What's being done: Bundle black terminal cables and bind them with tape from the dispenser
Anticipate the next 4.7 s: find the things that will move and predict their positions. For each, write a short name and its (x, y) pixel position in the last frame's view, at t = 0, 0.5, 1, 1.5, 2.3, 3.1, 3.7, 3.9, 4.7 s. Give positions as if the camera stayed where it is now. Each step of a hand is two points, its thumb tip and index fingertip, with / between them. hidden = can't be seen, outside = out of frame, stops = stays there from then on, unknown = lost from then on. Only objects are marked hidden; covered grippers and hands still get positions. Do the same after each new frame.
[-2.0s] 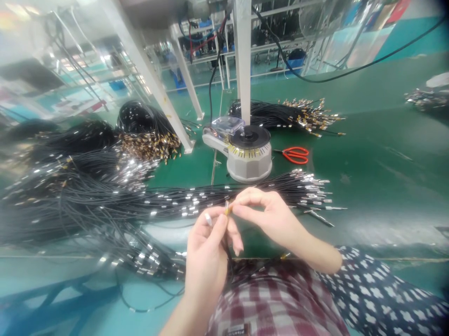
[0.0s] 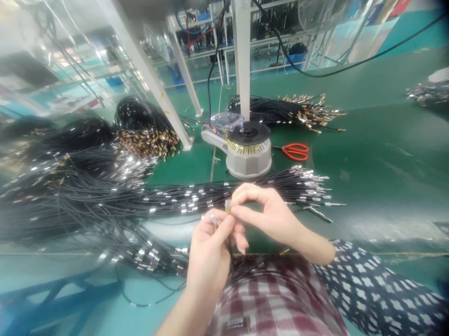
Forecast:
black terminal cable: (230, 252) (233, 251) (230, 251) (232, 252) (230, 253) (229, 258) (245, 247) (240, 250) (240, 250)
black terminal cable: (213, 220) (218, 218) (213, 221) (213, 221) (214, 223) (214, 220) (222, 226) (220, 229) (220, 230)
yellow tape piece: hidden hidden hidden hidden (225, 201) (228, 195) (235, 199) (236, 203) (235, 207)
left hand: (234, 214)/(230, 225) (239, 213)/(234, 224) (234, 213)/(231, 225) (235, 215)/(236, 224) (232, 214)/(234, 227) (232, 212)/(235, 222) (240, 213)/(253, 223) (244, 216)/(252, 232) (242, 217)/(251, 230)
right hand: (233, 210)/(234, 215) (231, 207)/(235, 212) (234, 210)/(231, 214) (229, 211)/(231, 216) (226, 215)/(229, 214) (237, 200)/(229, 202) (236, 208)/(241, 217) (237, 212)/(244, 221) (237, 208)/(242, 218)

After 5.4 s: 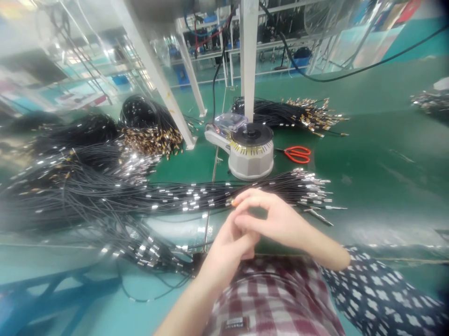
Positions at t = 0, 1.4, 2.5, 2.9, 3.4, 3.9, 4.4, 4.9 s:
yellow tape piece: (233, 203) hidden (243, 220) (243, 220) (243, 217) (239, 217) (240, 218) hidden
left hand: (262, 228)/(254, 220) (243, 217)/(240, 223) (248, 225)/(242, 211) (248, 225)/(243, 212) (244, 220)/(242, 218) (246, 224)/(238, 232) (245, 223)/(245, 232) (248, 229)/(242, 235)
right hand: (241, 218)/(239, 221) (246, 218)/(247, 222) (245, 219)/(251, 228) (245, 219)/(252, 228) (244, 218)/(253, 228) (245, 212)/(241, 216) (242, 215)/(248, 227) (244, 220)/(249, 227)

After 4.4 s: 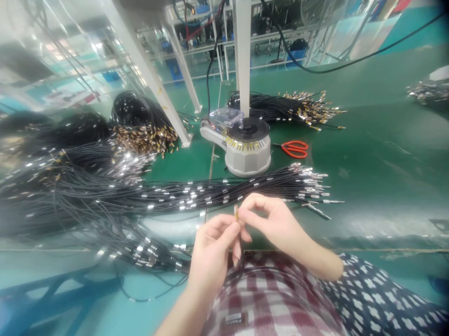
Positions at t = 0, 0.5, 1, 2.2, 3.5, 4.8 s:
left hand: (242, 220)/(242, 229) (245, 226)/(239, 232) (252, 263)/(260, 276) (218, 195)/(224, 195) unknown
right hand: (238, 212)/(245, 224) (241, 217)/(246, 225) (250, 259)/(251, 259) (268, 224)/(260, 223) (220, 279)/(214, 279) unknown

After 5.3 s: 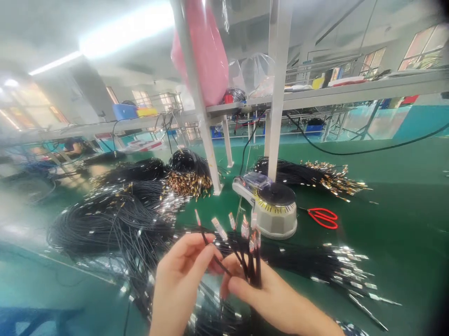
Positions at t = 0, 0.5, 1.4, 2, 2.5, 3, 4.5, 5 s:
bunch of black terminal cables: (249, 266) (256, 277) (211, 265) (236, 277) (201, 259) hidden (243, 274) (233, 269)
black terminal cable: hidden hidden (280, 281) (257, 279) (262, 305) (344, 323) (279, 289) (264, 290)
left hand: (212, 245)/(211, 241) (224, 249)/(228, 257) (228, 246)/(233, 259) (255, 266)/(253, 246) (214, 259)/(220, 272) unknown
right hand: (227, 283)/(223, 281) (235, 325)/(234, 310) outside/(251, 302) (249, 324)/(250, 299) (270, 275)/(268, 284) (336, 273)/(319, 282) (260, 245)/(257, 257) (256, 254)/(253, 268)

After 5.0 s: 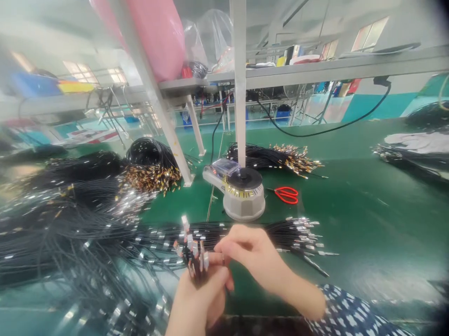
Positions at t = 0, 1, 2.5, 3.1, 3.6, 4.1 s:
bunch of black terminal cables: (196, 266) (197, 267) (199, 270) (214, 269) (212, 272) (214, 281)
black terminal cable: (227, 280) (229, 291) (233, 296) (246, 298) (246, 295) (245, 300)
yellow tape piece: hidden hidden (244, 261) (255, 264) (252, 253) (241, 261)
yellow tape piece: hidden hidden (240, 248) (246, 243) (250, 239) (244, 242)
left hand: (228, 262)/(225, 265) (228, 264)/(223, 269) (228, 264)/(228, 266) (243, 263)/(238, 274) (238, 262)/(232, 264) (242, 271)/(240, 255)
right hand: (218, 247)/(216, 261) (252, 188)/(254, 191) (245, 236)/(242, 251) (251, 245)/(245, 258) (253, 255)/(258, 264) (246, 265)/(251, 271)

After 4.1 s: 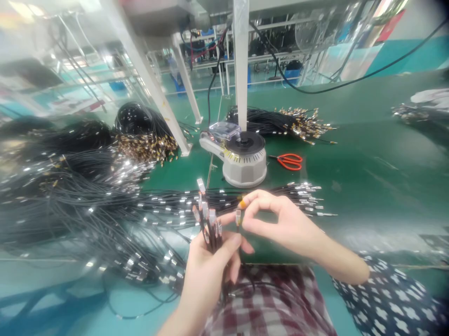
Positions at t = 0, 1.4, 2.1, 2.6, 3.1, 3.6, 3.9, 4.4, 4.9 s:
bunch of black terminal cables: (212, 239) (212, 240) (213, 236) (208, 231) (208, 232) (213, 231) (214, 233) (216, 232) (214, 226)
black terminal cable: (242, 254) (241, 256) (245, 255) (240, 255) (236, 252) (238, 255) (237, 256) (233, 267) (225, 263)
yellow tape piece: (239, 221) (235, 221) (231, 223) (228, 224) (228, 223) (230, 224) (231, 225) (232, 226) (230, 221)
yellow tape piece: (242, 204) (238, 203) (234, 205) (234, 202) (232, 207) (228, 207) (229, 206) (222, 208) (224, 198)
left hand: (239, 230)/(238, 216) (238, 229)/(235, 217) (240, 231)/(232, 236) (235, 229)/(230, 234) (234, 228)/(230, 233) (239, 229)/(235, 239) (238, 227)/(232, 233) (238, 230)/(239, 247) (230, 226)/(232, 240)
right hand: (244, 224)/(249, 230) (238, 223)/(244, 228) (235, 227)/(239, 231) (237, 214)/(232, 219) (232, 222)/(234, 229) (232, 224)/(235, 229) (232, 222)/(239, 228) (232, 228)/(235, 230) (234, 208)/(229, 220)

